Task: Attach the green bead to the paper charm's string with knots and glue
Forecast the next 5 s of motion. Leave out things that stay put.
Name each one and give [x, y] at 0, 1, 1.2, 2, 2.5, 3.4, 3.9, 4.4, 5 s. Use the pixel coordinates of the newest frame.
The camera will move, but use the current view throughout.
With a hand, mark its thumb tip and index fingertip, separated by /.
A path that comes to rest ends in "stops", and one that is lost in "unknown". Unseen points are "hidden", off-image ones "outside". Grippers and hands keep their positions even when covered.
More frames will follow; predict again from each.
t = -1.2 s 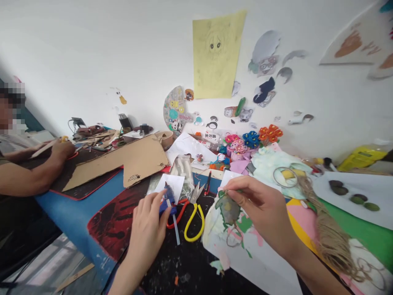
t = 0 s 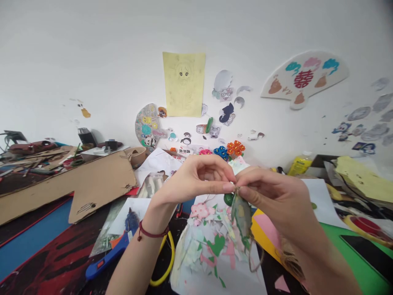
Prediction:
paper charm with twine loop and green bead: [242, 220] [245, 221] [245, 222] [247, 224] [250, 224] [250, 222] [239, 218] [238, 217] [242, 218]
left hand: [237, 193]/[234, 183] [243, 194]/[236, 183] [244, 195]/[235, 186] [244, 198]/[239, 188] [244, 193]/[240, 189] [234, 187]/[241, 186] [236, 186]/[242, 188] [234, 185]/[241, 188] [241, 185]/[242, 187]
right hand: [235, 188]/[238, 193] [238, 190]/[240, 194] [238, 190]/[239, 195] [242, 192]/[242, 198] [247, 191]/[246, 198] [243, 191]/[241, 194] [243, 192]/[241, 192] [244, 195]/[241, 189] [246, 191]/[243, 191]

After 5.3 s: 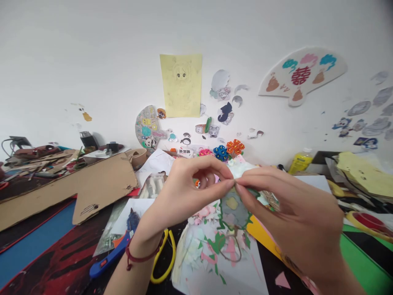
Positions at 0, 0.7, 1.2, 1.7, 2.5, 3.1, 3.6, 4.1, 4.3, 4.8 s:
paper charm with twine loop and green bead: [235, 210] [235, 209] [236, 209] [238, 210] [239, 211] [244, 206] [245, 203] [247, 196] [246, 196] [243, 201]
left hand: [236, 182]/[233, 183] [236, 181]/[231, 183] [237, 181]/[233, 183] [233, 183]/[234, 183] [235, 180]/[231, 182] [234, 174]/[235, 179] [231, 180]/[247, 176] [214, 161]/[224, 164] [211, 157]/[219, 157] [237, 186]/[235, 183]
right hand: [241, 188]/[236, 187] [240, 189]/[235, 187] [240, 184]/[237, 188] [243, 183]/[240, 189] [240, 191]/[235, 184] [241, 181]/[243, 186] [243, 178]/[243, 181] [249, 178]/[249, 180] [247, 179]/[247, 181] [242, 189]/[240, 188]

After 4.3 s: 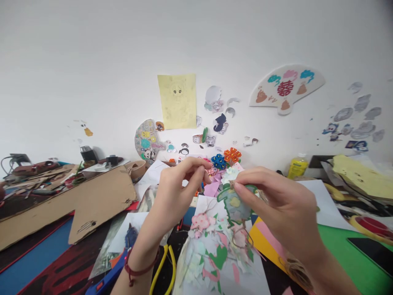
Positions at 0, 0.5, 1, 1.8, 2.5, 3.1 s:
paper charm with twine loop and green bead: [238, 204] [234, 209] [234, 211] [237, 209] [232, 219] [230, 223]
left hand: [204, 168]/[212, 168] [228, 195]/[226, 192] [228, 195]/[228, 195] [229, 191]/[228, 196] [225, 191]/[228, 196] [187, 175]/[197, 180]
right hand: [238, 188]/[237, 190] [234, 197]/[231, 197] [235, 199]/[231, 200] [238, 197]/[233, 197] [234, 201]/[235, 206] [232, 202]/[232, 205]

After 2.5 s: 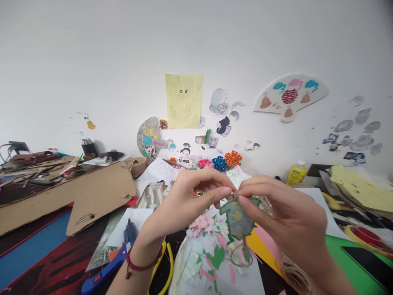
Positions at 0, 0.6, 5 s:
paper charm with twine loop and green bead: [239, 218] [237, 221] [147, 277]
left hand: [234, 191]/[235, 196] [197, 173]/[206, 179] unknown
right hand: [241, 201]/[243, 205] [238, 202]/[240, 205] [158, 255]/[149, 261]

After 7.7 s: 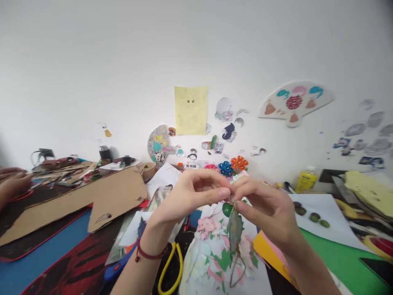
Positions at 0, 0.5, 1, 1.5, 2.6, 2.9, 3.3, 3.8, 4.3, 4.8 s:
paper charm with twine loop and green bead: [235, 229] [255, 224] [256, 227] [259, 230] [257, 221] [253, 214] [251, 207] [247, 201] [242, 201] [243, 207]
left hand: [231, 192]/[231, 194] [247, 195]/[244, 192] [249, 200]/[244, 195] [250, 204]/[245, 199] [248, 200]/[246, 200] [244, 196]/[244, 197] [241, 192]/[243, 195] [236, 187]/[238, 192] [231, 186]/[235, 191] [234, 193]/[237, 195]
right hand: [235, 201]/[236, 207] [249, 195]/[250, 201] [250, 198]/[252, 204] [252, 201]/[255, 207] [256, 202]/[253, 205] [254, 196]/[251, 200] [251, 192]/[247, 196] [250, 189]/[242, 191] [245, 187]/[239, 189] [245, 194]/[242, 195]

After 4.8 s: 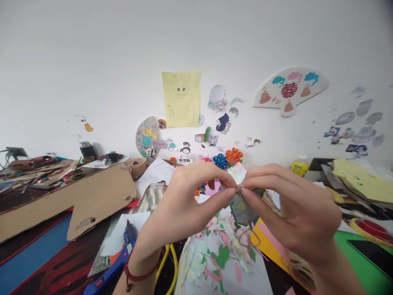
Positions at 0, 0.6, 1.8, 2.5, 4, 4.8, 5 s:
paper charm with twine loop and green bead: [246, 208] [246, 209] [245, 207] [244, 206] [254, 186] [281, 166] [288, 165]
left hand: [234, 191]/[238, 193] [240, 192]/[239, 193] [238, 192]/[240, 195] [238, 192]/[238, 196] [237, 177]/[234, 185] [257, 200]/[252, 188] [243, 189]/[253, 187]
right hand: [247, 191]/[245, 193] [249, 191]/[244, 195] [250, 190]/[246, 195] [250, 192]/[244, 195] [256, 184]/[253, 196] [273, 174]/[259, 183] [280, 171]/[266, 178]

